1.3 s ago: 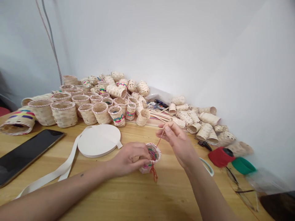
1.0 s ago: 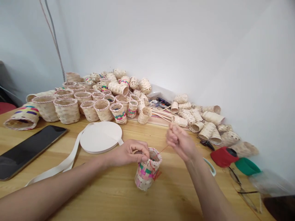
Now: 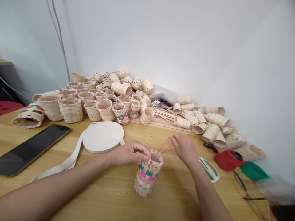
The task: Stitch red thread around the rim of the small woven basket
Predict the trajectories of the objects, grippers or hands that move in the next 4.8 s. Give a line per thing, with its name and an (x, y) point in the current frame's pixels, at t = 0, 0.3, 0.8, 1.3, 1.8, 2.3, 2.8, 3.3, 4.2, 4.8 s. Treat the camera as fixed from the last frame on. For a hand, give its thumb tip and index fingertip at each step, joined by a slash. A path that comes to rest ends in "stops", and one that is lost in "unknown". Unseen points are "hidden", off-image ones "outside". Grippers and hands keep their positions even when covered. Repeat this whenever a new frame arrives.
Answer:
small woven basket with pink and green bands: (147, 175) (147, 175) (146, 179) (146, 181) (145, 181) (150, 139) (144, 142) (141, 142) (144, 143) (145, 135)
red thread with needle: (163, 147) (155, 151) (153, 158) (153, 154) (152, 155) (163, 140) (150, 144) (158, 145) (149, 142) (147, 147)
left hand: (151, 160)/(148, 164) (151, 160)/(148, 164) (151, 161)/(150, 166) (151, 162)/(148, 166) (152, 163)/(148, 168) (151, 147)/(154, 146) (144, 136)/(152, 135) (142, 135)/(148, 134) (146, 139)/(147, 141) (146, 142)/(147, 142)
right hand: (170, 138)/(169, 142) (159, 148)/(155, 147) (155, 160)/(154, 164) (154, 151)/(157, 155) (154, 149)/(155, 154) (165, 143)/(164, 146) (150, 149)/(149, 151) (172, 139)/(167, 131) (152, 144)/(147, 143) (150, 146)/(147, 148)

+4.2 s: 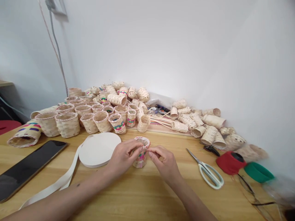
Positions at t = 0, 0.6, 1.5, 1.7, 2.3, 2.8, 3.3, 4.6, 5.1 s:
small woven basket with pink and green bands: (141, 152) (141, 144) (143, 145) (143, 145) (147, 149) (154, 162) (146, 182) (144, 187) (146, 182)
red thread with needle: (146, 151) (145, 156) (149, 154) (148, 155) (149, 162) (165, 156) (169, 163) (152, 167) (154, 162)
left hand: (143, 148)/(144, 150) (142, 151)/(144, 151) (142, 154)/(145, 154) (142, 154)/(146, 154) (145, 159)/(147, 160) (152, 171)/(152, 176) (148, 169)/(147, 175) (150, 171)/(150, 177) (149, 165)/(149, 167)
right hand: (150, 153)/(145, 152) (147, 154)/(145, 157) (148, 153)/(154, 154) (150, 151)/(153, 152) (150, 155)/(149, 159) (176, 138)/(173, 142) (183, 135)/(182, 137) (153, 171)/(153, 176) (154, 158)/(155, 162)

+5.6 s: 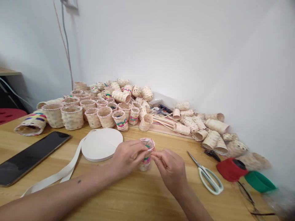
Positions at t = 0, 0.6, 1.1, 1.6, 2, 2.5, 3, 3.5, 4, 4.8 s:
small woven basket with pink and green bands: (146, 154) (142, 151) (133, 138) (139, 146) (145, 149) (144, 149) (143, 148) (143, 145) (143, 142) (145, 147)
red thread with needle: (153, 149) (166, 147) (164, 155) (161, 165) (161, 144) (161, 143) (161, 144) (161, 145) (161, 144) (150, 157)
left hand: (148, 151)/(149, 155) (141, 143)/(147, 144) (133, 133)/(137, 132) (139, 140)/(144, 139) (143, 146)/(143, 149) (143, 146)/(143, 150) (143, 148)/(145, 149) (143, 152)/(146, 152) (143, 151)/(146, 150) (146, 157)/(149, 157)
right hand: (154, 155)/(152, 156) (192, 138)/(187, 132) unknown

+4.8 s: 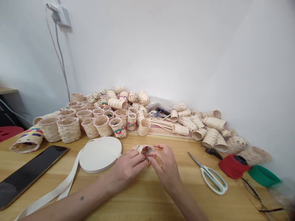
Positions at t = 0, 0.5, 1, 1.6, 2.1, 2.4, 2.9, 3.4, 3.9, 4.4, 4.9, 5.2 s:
small woven basket with pink and green bands: (144, 152) (146, 153) (158, 173) (139, 198) (137, 197) (139, 191) (140, 169) (141, 168) (141, 170) (139, 170) (138, 166) (138, 166)
red thread with needle: (149, 162) (150, 164) (166, 163) (166, 171) (150, 177) (150, 171) (145, 156) (146, 155) (146, 157) (144, 156) (144, 154) (148, 151)
left hand: (145, 163)/(148, 163) (145, 164)/(148, 165) (156, 186)/(157, 188) (146, 177)/(145, 181) (146, 173)/(144, 178) (144, 166)/(143, 170) (138, 150)/(138, 154) (140, 150)/(140, 154) (143, 155)/(141, 155) (140, 152)/(139, 150) (138, 149)/(137, 150) (138, 150)/(137, 150)
right hand: (151, 156)/(148, 157) (151, 158)/(149, 163) (171, 146)/(170, 150) (179, 143)/(178, 144) (153, 162)/(156, 168) (156, 156)/(157, 161) (152, 161)/(150, 162) (154, 162)/(149, 161) (154, 163)/(151, 165) (151, 168)/(151, 169) (152, 164)/(152, 167) (159, 155)/(155, 150)

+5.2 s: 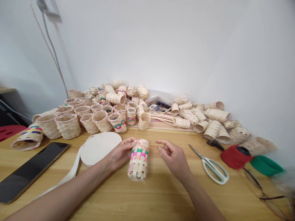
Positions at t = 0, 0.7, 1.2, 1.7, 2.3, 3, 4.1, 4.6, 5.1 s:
small woven basket with pink and green bands: (139, 160) (142, 164) (141, 161) (142, 169) (141, 188) (142, 193) (136, 143) (137, 150) (137, 151)
red thread with needle: (148, 145) (147, 149) (147, 148) (157, 159) (148, 174) (160, 152) (143, 178) (153, 161) (141, 155)
left hand: (138, 144)/(137, 144) (141, 148)/(140, 148) (140, 145)/(139, 146) (142, 152)/(143, 149) (145, 170)/(148, 169) (145, 170)/(146, 173) (138, 141)/(139, 142) (138, 140)/(143, 137) (135, 149)/(137, 151)
right hand: (160, 148)/(155, 144) (153, 152)/(153, 156) (151, 151)/(153, 158) (164, 150)/(159, 146) (153, 165)/(154, 174) (168, 143)/(170, 150) (148, 205)/(146, 209) (170, 167)/(161, 156) (145, 151)/(143, 153)

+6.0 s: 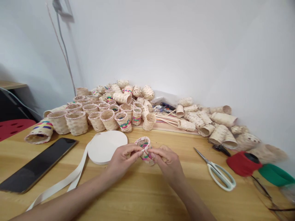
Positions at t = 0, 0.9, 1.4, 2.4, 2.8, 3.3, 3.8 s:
small woven basket with pink and green bands: (146, 151) (140, 146) (140, 145) (157, 183) (139, 190) (138, 190) (138, 194)
red thread with needle: (148, 152) (167, 151) (167, 151) (153, 163) (159, 169) (145, 180) (158, 161)
left hand: (143, 152)/(145, 154) (141, 156)/(147, 156) (141, 155)/(146, 155) (149, 183)/(156, 194) (144, 174)/(145, 179) stops
right hand: (153, 154)/(147, 151) (150, 158)/(144, 156) (148, 158)/(148, 153) (160, 149)/(159, 156) (175, 136)/(175, 140) (154, 161)/(152, 162) (160, 150)/(166, 157)

